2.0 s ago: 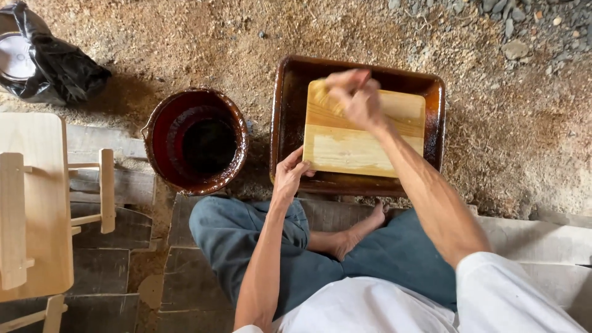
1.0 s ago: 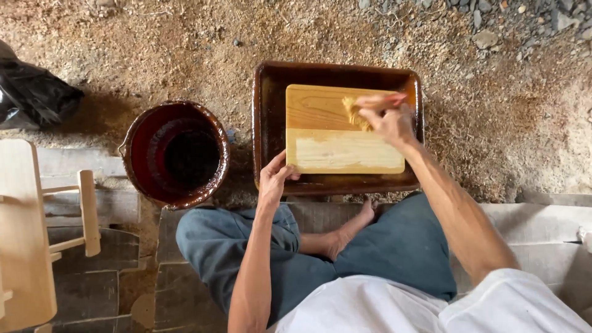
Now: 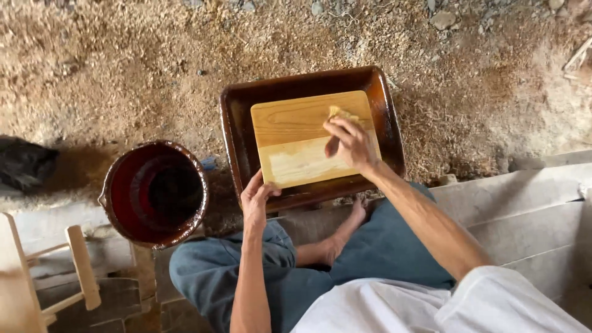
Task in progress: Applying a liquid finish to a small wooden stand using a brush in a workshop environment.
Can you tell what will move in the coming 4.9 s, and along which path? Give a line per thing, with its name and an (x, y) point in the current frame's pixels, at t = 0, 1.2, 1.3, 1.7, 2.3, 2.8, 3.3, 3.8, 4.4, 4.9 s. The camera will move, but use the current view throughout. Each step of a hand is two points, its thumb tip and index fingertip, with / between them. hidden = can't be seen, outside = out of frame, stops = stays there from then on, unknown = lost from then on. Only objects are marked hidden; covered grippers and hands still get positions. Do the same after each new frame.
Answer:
paintbrush with orange and red handle: (337, 131) (391, 107) (378, 100) (271, 115) (250, 105) (387, 68) (278, 85) (286, 140) (417, 132) (407, 121)
small two-tone wooden stand: (315, 139) (313, 136) (313, 134) (320, 133) (318, 131) (319, 135) (324, 133) (326, 134) (335, 137) (341, 124)
left hand: (268, 183)/(263, 165) (267, 179)/(262, 163) (268, 178)/(263, 163) (269, 179)/(264, 164) (270, 179)/(264, 164) (270, 179)/(265, 164) (269, 179)/(264, 164) (265, 178)/(260, 163) (263, 177)/(256, 159) (268, 165)/(259, 146)
right hand: (329, 119)/(325, 121) (373, 106)/(375, 100) (370, 101)/(369, 98) (260, 117)/(267, 121) (248, 104)/(250, 98) (373, 73)/(374, 69) (263, 88)/(268, 90) (281, 134)/(279, 133) (399, 129)/(403, 124) (389, 123)/(393, 114)

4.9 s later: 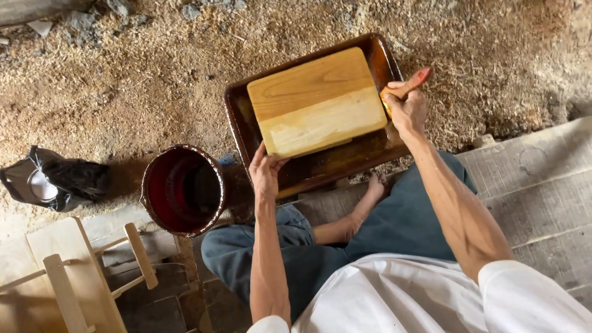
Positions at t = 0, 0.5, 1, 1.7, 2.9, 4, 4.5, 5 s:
paintbrush with orange and red handle: (403, 91) (224, 124) (170, 180) (176, 172) (350, 80) (371, 120) (373, 117) (361, 108)
small two-tone wooden stand: (316, 104) (281, 103) (270, 105) (280, 104) (322, 97) (319, 108) (321, 105) (316, 101)
left hand: (272, 157)/(263, 140) (269, 161)/(262, 151) (273, 153)/(269, 145) (273, 153)/(273, 149) (277, 156)/(280, 153) (271, 164)/(272, 162) (271, 164)/(273, 162) (272, 160)/(274, 157)
right hand: (384, 97)/(387, 86) (210, 135)/(209, 119) (175, 187)/(164, 185) (174, 178)/(166, 171) (340, 81)/(340, 78) (365, 123)/(362, 114) (357, 121)/(368, 111) (355, 116)/(350, 109)

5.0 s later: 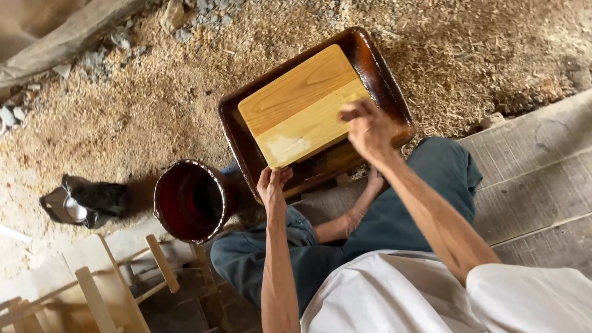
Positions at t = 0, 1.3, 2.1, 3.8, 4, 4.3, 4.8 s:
paintbrush with orange and red handle: (352, 108) (262, 169) (286, 126) (293, 148) (356, 122) (306, 152) (363, 114)
left hand: (274, 167)/(277, 164) (248, 194)/(249, 185) (252, 192)/(253, 185) (271, 169)/(268, 166) (273, 168)/(270, 165) (275, 170)/(273, 168) (239, 205)/(240, 196)
right hand: (347, 117)/(340, 111) (262, 170)/(259, 173) (275, 138)/(281, 131) (301, 143)/(293, 139) (352, 114)/(345, 113) (304, 152)/(300, 148) (359, 109)/(357, 112)

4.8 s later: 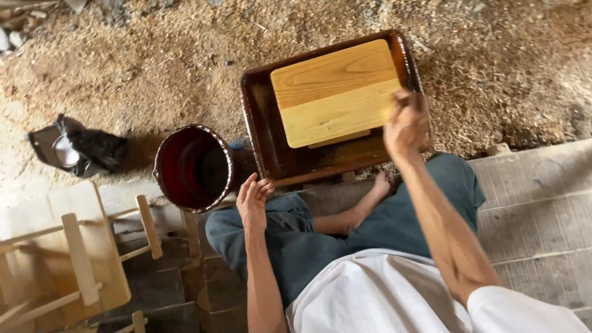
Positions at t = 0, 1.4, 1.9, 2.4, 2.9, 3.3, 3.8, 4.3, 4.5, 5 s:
paintbrush with orange and red handle: (394, 108) (384, 150) (306, 172) (395, 131) (389, 126) (292, 151) (425, 99) (291, 120) (391, 87) (270, 106)
right hand: (391, 103)/(388, 106) (372, 166)/(366, 148) (305, 169)/(290, 169) (387, 135)/(380, 126) (385, 123)/(387, 132) (293, 150)/(290, 143) (411, 99)/(413, 93) (282, 119)/(284, 126) (377, 88)/(375, 83) (262, 106)/(270, 111)

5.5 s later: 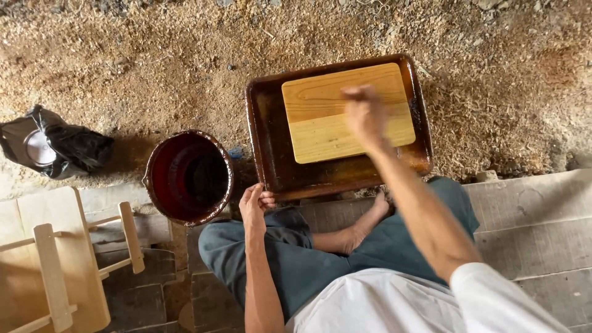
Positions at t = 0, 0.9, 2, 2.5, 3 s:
paintbrush with orange and red handle: (356, 94) (280, 109) (372, 54) (333, 69) (433, 104)
left hand: (258, 186)/(261, 184) (258, 190)/(261, 189) (259, 191)/(261, 192) (261, 187)/(264, 186) (301, 187)/(299, 181)
right hand: (349, 94)/(347, 90) (280, 97)/(283, 95) (351, 54)/(354, 56) (323, 72)/(322, 58) (423, 105)/(435, 89)

